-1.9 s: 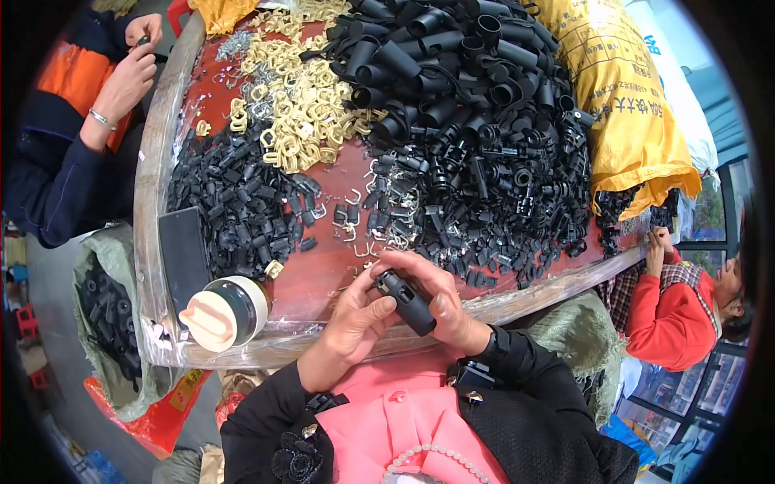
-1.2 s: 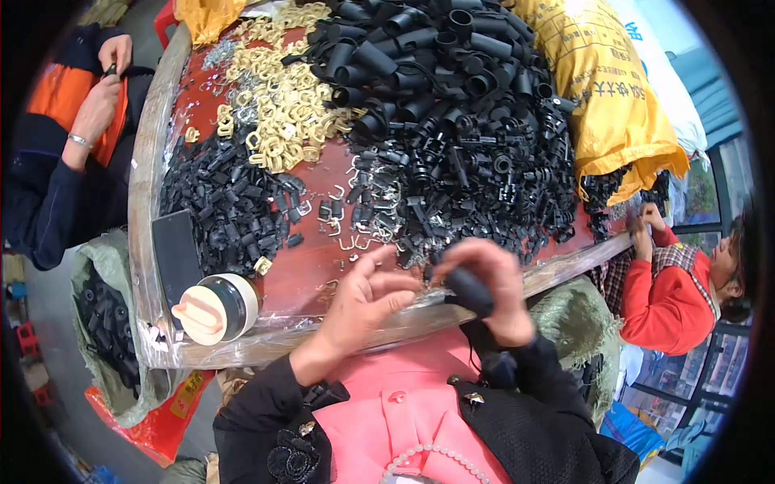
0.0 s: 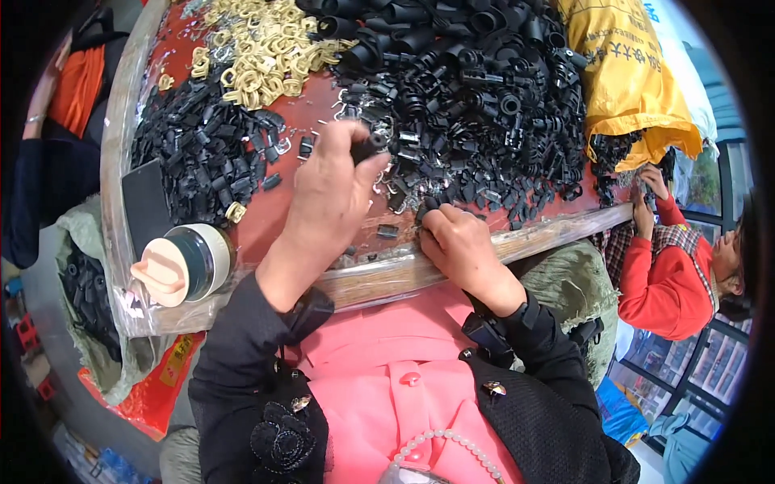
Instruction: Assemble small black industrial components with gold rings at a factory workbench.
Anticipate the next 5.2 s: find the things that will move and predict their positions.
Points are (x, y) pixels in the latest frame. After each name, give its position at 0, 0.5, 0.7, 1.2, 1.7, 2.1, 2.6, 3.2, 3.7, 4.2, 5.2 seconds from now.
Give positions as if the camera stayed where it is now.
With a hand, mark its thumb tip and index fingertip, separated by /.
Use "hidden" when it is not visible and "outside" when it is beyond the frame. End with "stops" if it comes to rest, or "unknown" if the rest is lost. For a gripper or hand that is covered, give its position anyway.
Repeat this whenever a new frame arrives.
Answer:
black plastic inner body: (369, 146) (334, 209) (307, 227) (301, 224) (303, 222) (305, 224) (302, 220) (310, 224) (343, 221) (354, 230) (317, 215)
left hand: (384, 158)/(369, 133) (354, 228)/(356, 202) (348, 240)/(344, 223) (337, 222)/(336, 227) (335, 216)/(340, 223) (337, 219)/(341, 225) (338, 221)/(342, 225) (338, 219)/(346, 232) (330, 218)/(354, 210) (343, 230)/(361, 214) (300, 218)/(318, 206)
right hand: (427, 233)/(436, 228) (390, 225)/(386, 229) (370, 232)/(364, 236) (352, 229)/(346, 232) (352, 221)/(348, 227) (353, 225)/(350, 232) (377, 205)/(376, 197) (354, 241)/(351, 229) (371, 237)/(367, 230) (367, 247)/(365, 239) (364, 170)/(365, 166)

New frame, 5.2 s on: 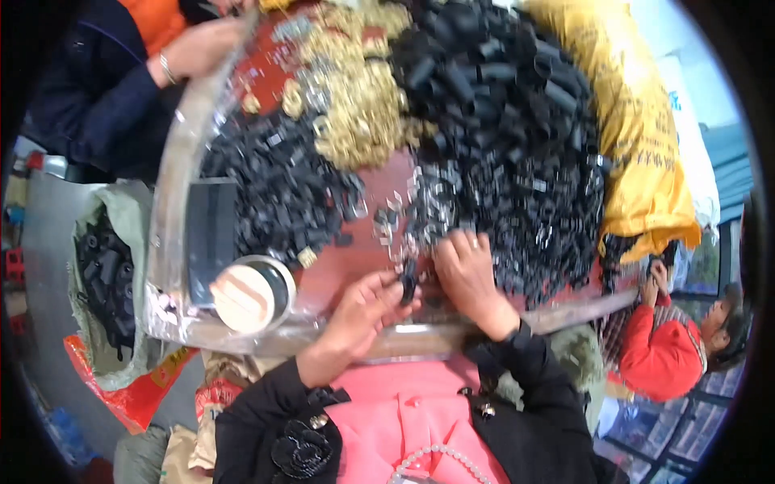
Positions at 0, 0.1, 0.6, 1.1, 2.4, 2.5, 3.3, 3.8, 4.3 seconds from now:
black plastic inner body: (408, 281) (407, 277) (424, 288) (412, 287) (424, 273) (423, 274) (433, 278) (423, 281) (397, 289)
U-shaped metal clip: hidden hidden hidden (435, 285) (444, 268) (443, 268) hidden hidden hidden
left hand: (397, 281)/(407, 273) (397, 285)/(408, 275) (406, 300)/(421, 283) (397, 298)/(412, 281) (409, 282)/(421, 270) (409, 282)/(421, 272) (418, 288)/(430, 277) (415, 295)/(425, 283) (383, 305)/(396, 290)
right hand: (440, 250)/(443, 248) (447, 255)/(449, 254) (438, 298)/(435, 303) (446, 283)/(442, 286) (450, 279)/(447, 282) (452, 278)/(448, 280) (439, 288)/(447, 287) (430, 299)/(439, 295) (384, 163)/(376, 145)

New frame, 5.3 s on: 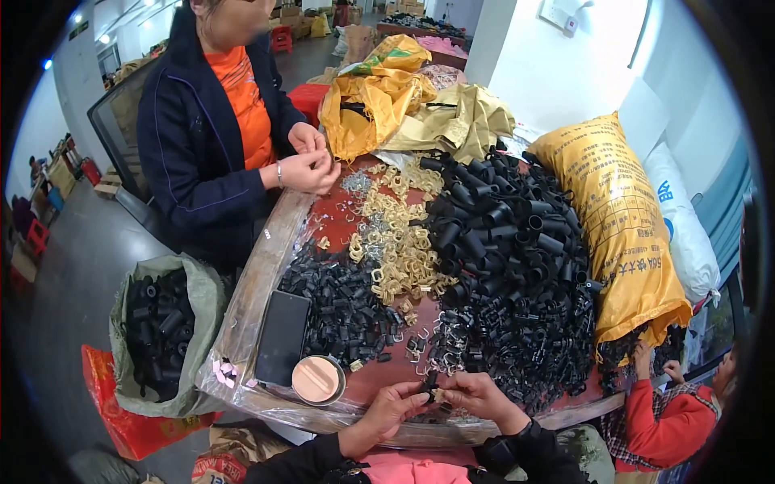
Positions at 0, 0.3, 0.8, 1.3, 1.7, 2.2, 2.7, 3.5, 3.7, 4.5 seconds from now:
black plastic inner body: (430, 386) (440, 389) (428, 385) (429, 383) (425, 383) (440, 376) (441, 372) (450, 399) (447, 395) (444, 385)
gold ring: (437, 396) (440, 400) (426, 392) (427, 391) (425, 390) (440, 384) (440, 379) hidden hidden hidden
left hand: (423, 395)/(431, 386) (430, 399)/(437, 391) (423, 394)/(431, 391) (423, 392)/(430, 388) (421, 391)/(428, 386) (437, 385)/(444, 378) (437, 381)/(441, 374) (447, 401)/(455, 400) (444, 396)/(454, 392) (432, 391)/(437, 382)
right hand: (445, 393)/(444, 389) (448, 399)/(447, 398) (461, 395)/(467, 390) (472, 389)/(473, 381) (476, 385)/(475, 379) (455, 384)/(451, 371) (451, 383)/(451, 367) (444, 412)/(456, 395) (444, 405)/(455, 391) (491, 290)/(487, 277)

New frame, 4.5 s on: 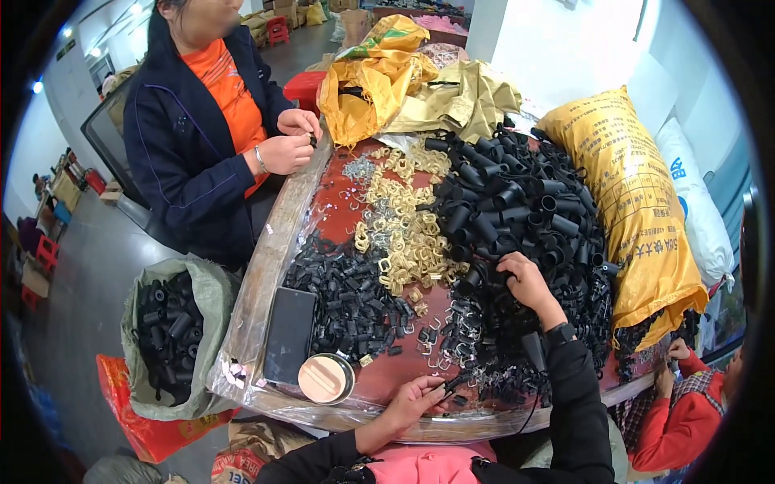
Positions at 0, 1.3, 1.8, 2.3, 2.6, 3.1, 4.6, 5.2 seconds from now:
black plastic inner body: (454, 384) (457, 395) (456, 392) (460, 393) (462, 392) (462, 394) (475, 387) hidden
black cylindrical sleeve with cap: hidden (476, 399) (483, 391) (489, 389) (516, 367) (498, 395) (488, 399) (489, 403)
left hand: (441, 391)/(447, 380) (451, 396)/(450, 386) (452, 391)/(450, 386) (454, 391)/(454, 388) (455, 391)/(455, 387) (455, 391)/(455, 388) (475, 400)/(465, 368) (478, 399)/(468, 377)
right hand: (502, 280)/(498, 267) (469, 412)/(470, 391) (474, 405)/(478, 384) (492, 393)/(491, 374) (526, 364)/(510, 352) (511, 376)/(489, 376) (510, 393)/(483, 369) (508, 401)/(482, 385)

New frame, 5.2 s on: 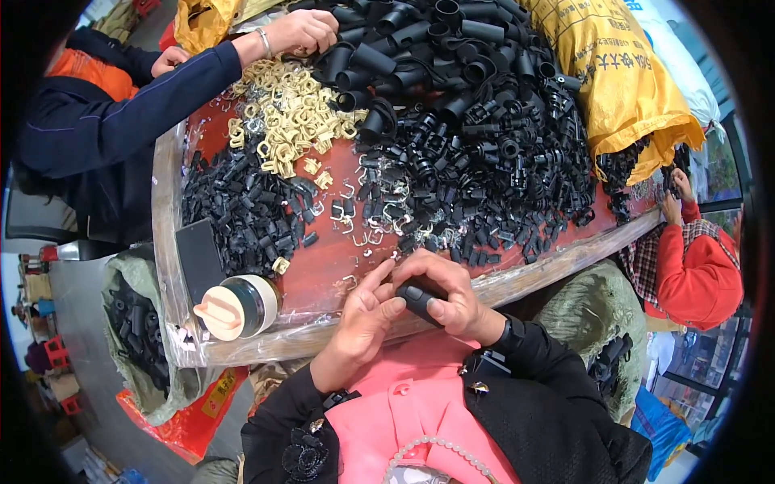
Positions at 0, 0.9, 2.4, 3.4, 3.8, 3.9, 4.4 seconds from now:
black plastic inner body: hidden hidden (351, 304) (370, 304) (361, 295) stops
left hand: (403, 301)/(392, 262) (505, 174)/(500, 168) (376, 306)/(372, 300) (393, 301)/(387, 296) (386, 291)/(383, 293) stops
right hand: (436, 309)/(402, 279) (639, 321)/(648, 312) (426, 279)/(429, 277) (403, 304)/(395, 312) (391, 307)/(395, 308) (393, 306)/(398, 307) (394, 302)/(392, 311)

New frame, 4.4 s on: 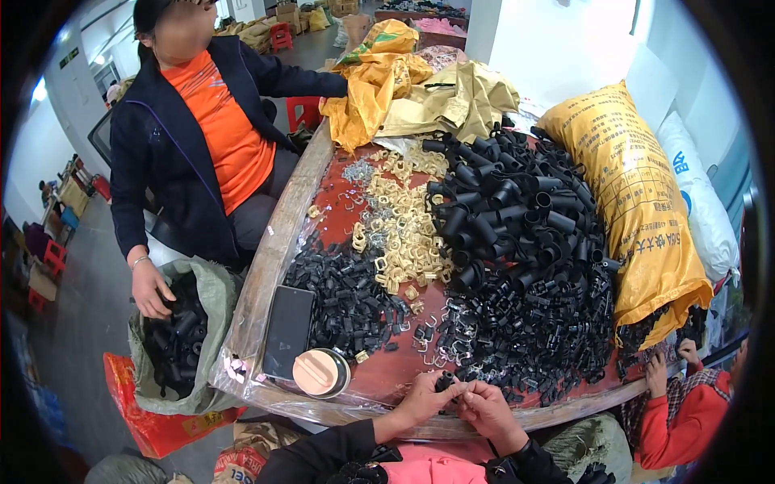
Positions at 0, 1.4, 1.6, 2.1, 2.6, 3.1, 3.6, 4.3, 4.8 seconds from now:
black plastic inner body: (444, 384) (446, 376) (445, 373) (446, 370) (447, 389) (440, 391) (451, 395) (446, 406) (416, 382)
left hand: (463, 384)/(460, 389) (465, 375)/(461, 376) (463, 373)/(458, 377) (462, 373)/(459, 376) (463, 388)/(459, 385) (456, 397)/(456, 401) (442, 394)/(451, 391) (444, 409)/(452, 406) (408, 385)/(418, 382)
right hand: (467, 391)/(464, 396) (468, 378)/(466, 381) (463, 382)/(463, 384) (476, 373)/(478, 374) (467, 391)/(468, 392) (463, 403)/(466, 401) (461, 404)/(462, 399) (451, 414)/(454, 411) (429, 339)/(433, 335)

